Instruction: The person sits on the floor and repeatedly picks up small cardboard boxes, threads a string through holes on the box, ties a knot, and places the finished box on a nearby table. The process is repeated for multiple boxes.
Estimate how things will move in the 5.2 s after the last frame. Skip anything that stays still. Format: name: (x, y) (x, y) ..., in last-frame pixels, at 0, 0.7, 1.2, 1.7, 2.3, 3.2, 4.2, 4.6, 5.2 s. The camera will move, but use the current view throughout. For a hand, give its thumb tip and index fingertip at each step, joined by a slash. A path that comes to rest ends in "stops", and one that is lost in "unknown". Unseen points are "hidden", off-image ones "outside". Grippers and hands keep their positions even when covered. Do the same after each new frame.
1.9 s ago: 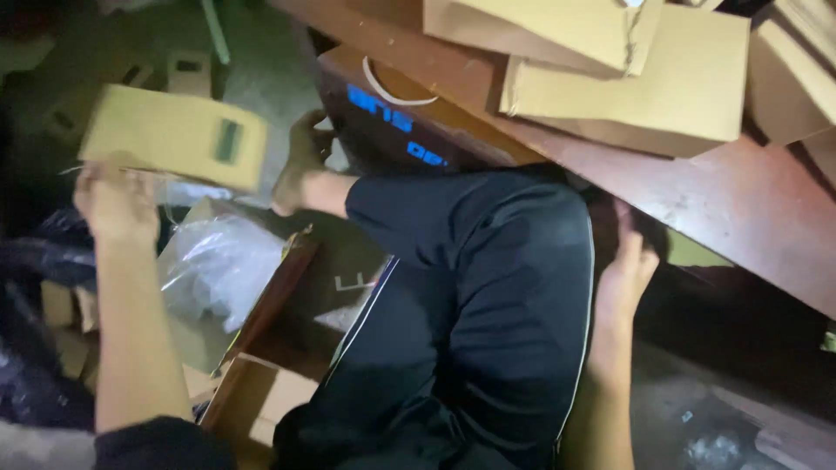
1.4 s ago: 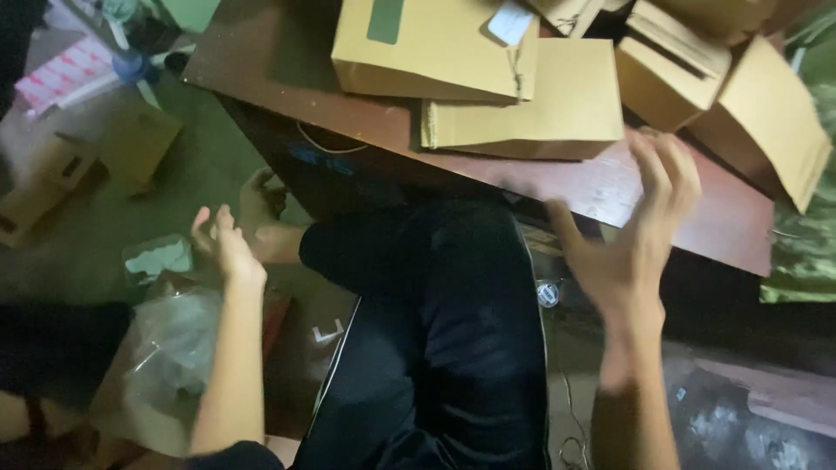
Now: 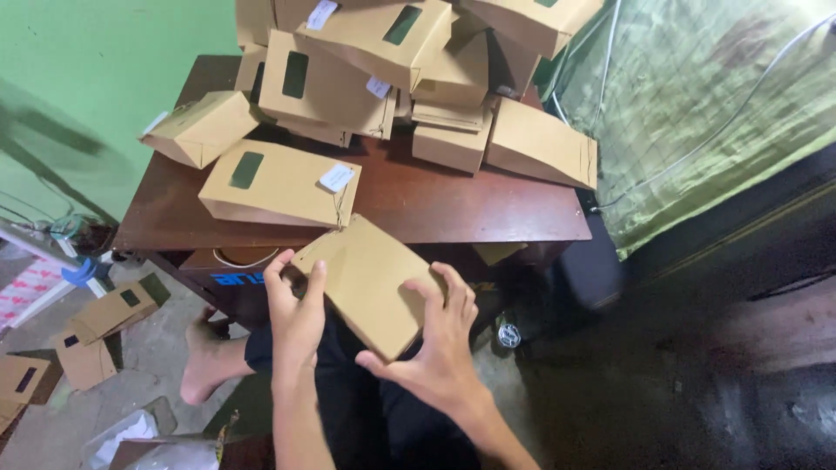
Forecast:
kraft paper box with window and twine: (372, 285) (342, 299) (356, 324) (362, 320) (305, 326) (303, 332) (243, 350) (239, 354) (309, 359)
left hand: (320, 271)/(293, 254) (299, 255)/(294, 233) (343, 277)/(341, 252) (351, 294)/(357, 270) (326, 317)/(342, 316) (357, 296)/(356, 292) (347, 284)/(352, 290) (347, 286)/(352, 291) (340, 288)/(350, 285)
right hand: (359, 359)/(406, 283) (379, 230)/(363, 210) (344, 258)/(352, 254) (387, 239)/(385, 252) (355, 303)/(348, 302) (360, 299)/(361, 286) (369, 287)/(359, 299) (360, 300)/(359, 290) (348, 292)/(356, 290)

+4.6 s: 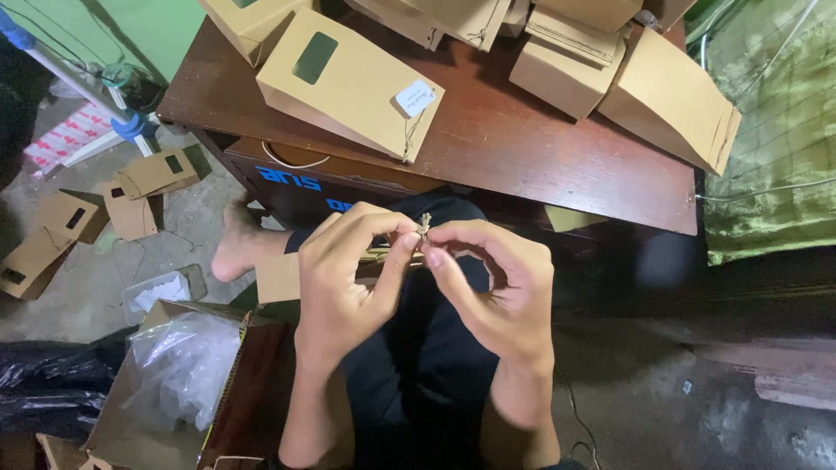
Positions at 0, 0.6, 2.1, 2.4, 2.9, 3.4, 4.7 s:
kraft paper box with window and twine: (281, 277) (354, 298) (363, 353) (360, 356) (351, 360) (333, 354) (316, 313)
left hand: (415, 229)/(419, 236) (406, 230)/(419, 229) (417, 274)/(417, 269) (417, 273)/(419, 262) (416, 254)/(425, 279) (419, 260)/(418, 269) (420, 240)/(416, 233)
right hand: (425, 248)/(427, 236) (412, 235)/(421, 235) (423, 283)/(419, 278) (423, 268)/(419, 275) (422, 274)/(412, 239) (418, 240)/(414, 238) (441, 232)/(438, 234)

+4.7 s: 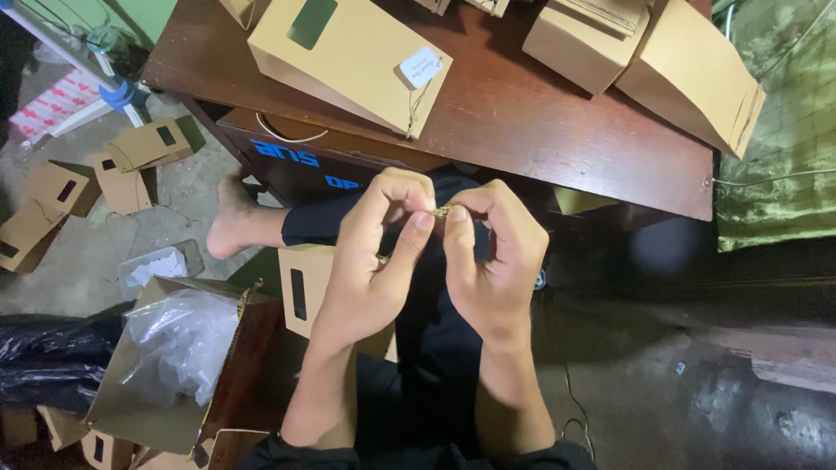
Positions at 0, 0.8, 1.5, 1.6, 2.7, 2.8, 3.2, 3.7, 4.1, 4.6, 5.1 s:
kraft paper box with window and twine: (320, 298) (309, 278) (368, 274) (375, 277) (338, 233) (338, 259) (384, 387) (365, 397) (358, 399) (325, 398) (246, 381)
small white thank-you tag: hidden hidden (397, 268) (413, 257) (406, 219) (426, 233) (483, 346) (495, 353) (509, 249) hidden hidden
left hand: (429, 221)/(426, 213) (431, 228)/(441, 216) (354, 197)/(335, 127) (390, 251)/(389, 198) (327, 193)/(309, 166) (331, 224)/(327, 192) (364, 351)/(372, 340) (348, 357)/(332, 377) (338, 347)/(358, 309) (285, 355)/(295, 322) (172, 353)/(178, 321)
right hand: (452, 212)/(449, 214) (472, 215)/(465, 250) (393, 243)/(388, 237) (420, 218)/(415, 206) (415, 233)/(412, 230) (438, 261)/(440, 261) (509, 356)/(497, 366) (524, 346)/(520, 363) (531, 265)/(521, 267) (510, 160)/(507, 161) (493, 187)/(496, 170)

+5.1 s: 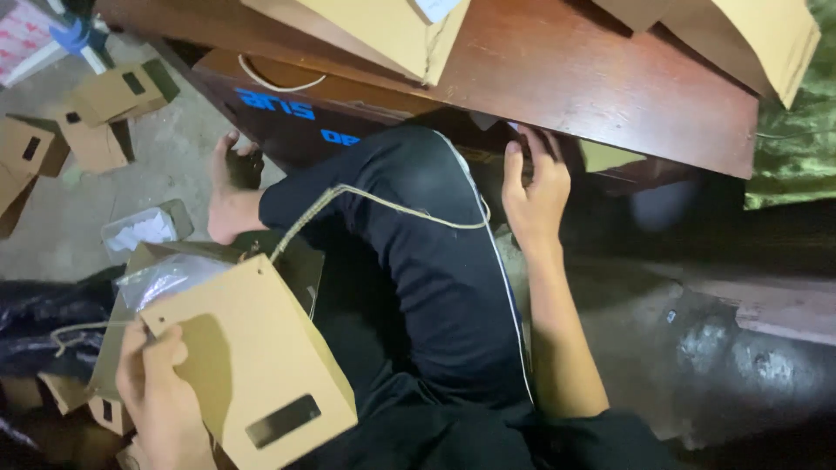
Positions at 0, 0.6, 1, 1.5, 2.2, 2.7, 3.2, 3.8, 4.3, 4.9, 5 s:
kraft paper box with window and twine: (255, 366) (242, 286) outside (76, 145) stops
kraft paper box with window and twine: (366, 23) (366, 23) (366, 23) (366, 23) (433, 10) (386, 167) (402, 176) (422, 188) (481, 276) (481, 295) (485, 304)
small white thank-you tag: (435, 7) (435, 7) (435, 7) (435, 7) (506, 17) (397, 79) (404, 86) (420, 105) (515, 221) (494, 247) (507, 258)
left hand: (171, 340)/(173, 305) (172, 310)/(189, 296) (4, 220)/(44, 189) (229, 199)/(217, 179) outside (395, 140)/(340, 112) (409, 138)/(373, 103) (417, 159)/(396, 128) (465, 200)/(469, 134) (503, 182)/(504, 167) (501, 188)/(505, 167)
right hand: (514, 149)/(517, 129) (528, 184)/(531, 164) (545, 226)/(547, 204) (384, 103)/(384, 58) (509, 95)/(538, 101) (484, 120)/(486, 126) (523, 108)/(516, 55) (507, 76)/(510, 78) (567, 145)/(572, 141) (520, 190)/(536, 168) (524, 180)/(540, 165)

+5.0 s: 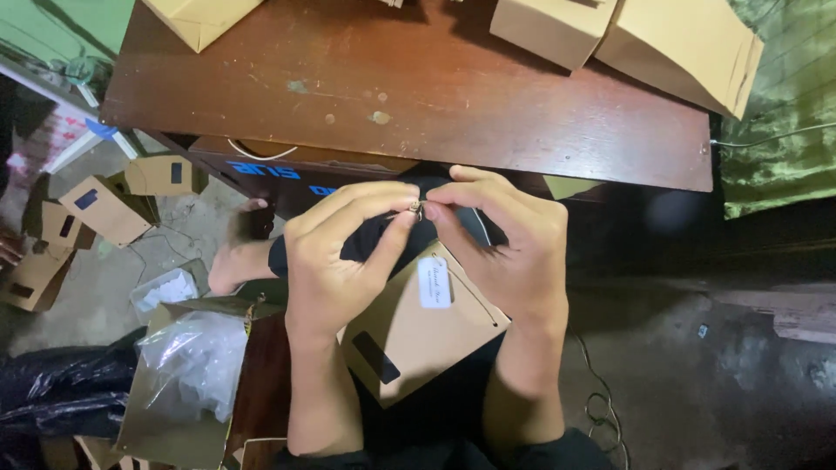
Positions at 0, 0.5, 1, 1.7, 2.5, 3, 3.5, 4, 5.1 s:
left hand: (408, 221)/(406, 203) (412, 225)/(402, 217) (417, 249)/(406, 241) (406, 228)/(403, 217) (409, 238)/(407, 232) (408, 226)/(405, 228) (416, 239)/(414, 234) (405, 229)/(400, 227) (407, 236)/(401, 234)
right hand: (433, 212)/(438, 199) (421, 228)/(422, 209) (428, 259)/(425, 239) (427, 236)/(429, 226) (432, 242)/(427, 230) (426, 228)/(430, 223) (432, 249)/(433, 236) (426, 231)/(426, 216) (421, 245)/(434, 236)

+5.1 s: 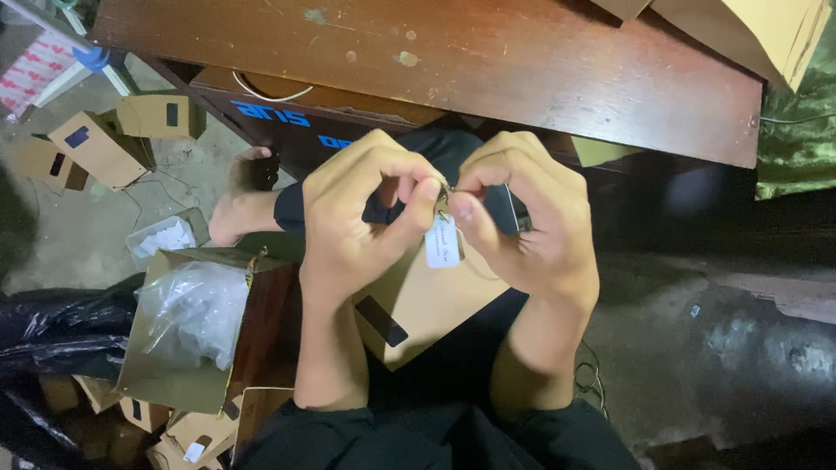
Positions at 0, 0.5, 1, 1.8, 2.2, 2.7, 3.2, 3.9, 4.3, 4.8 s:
kraft paper box with window and twine: (425, 292) (424, 288) (395, 267) (380, 290) (377, 338) (375, 358) (309, 375) (13, 223) (48, 114) (48, 114)
small white thank-you tag: (441, 243) (430, 259) (414, 209) (444, 283) (533, 254) (540, 149) hidden hidden hidden hidden
left hand: (433, 191)/(429, 189) (448, 190)/(456, 142) (312, 106)/(267, 64) (366, 265)/(329, 178) (357, 313)/(325, 279) (351, 343)/(324, 284) (271, 370)/(226, 301) (62, 216)/(38, 241) (153, 159)/(130, 172) (192, 260)/(155, 261)
right hand: (448, 202)/(464, 193) (561, 112)/(547, 114) (442, 235)/(445, 220) (458, 296)/(484, 309) (551, 241)/(541, 248) (547, 171)/(534, 171) (555, 102)/(538, 106) (503, 191)/(490, 186) (506, 179)/(507, 168) unknown

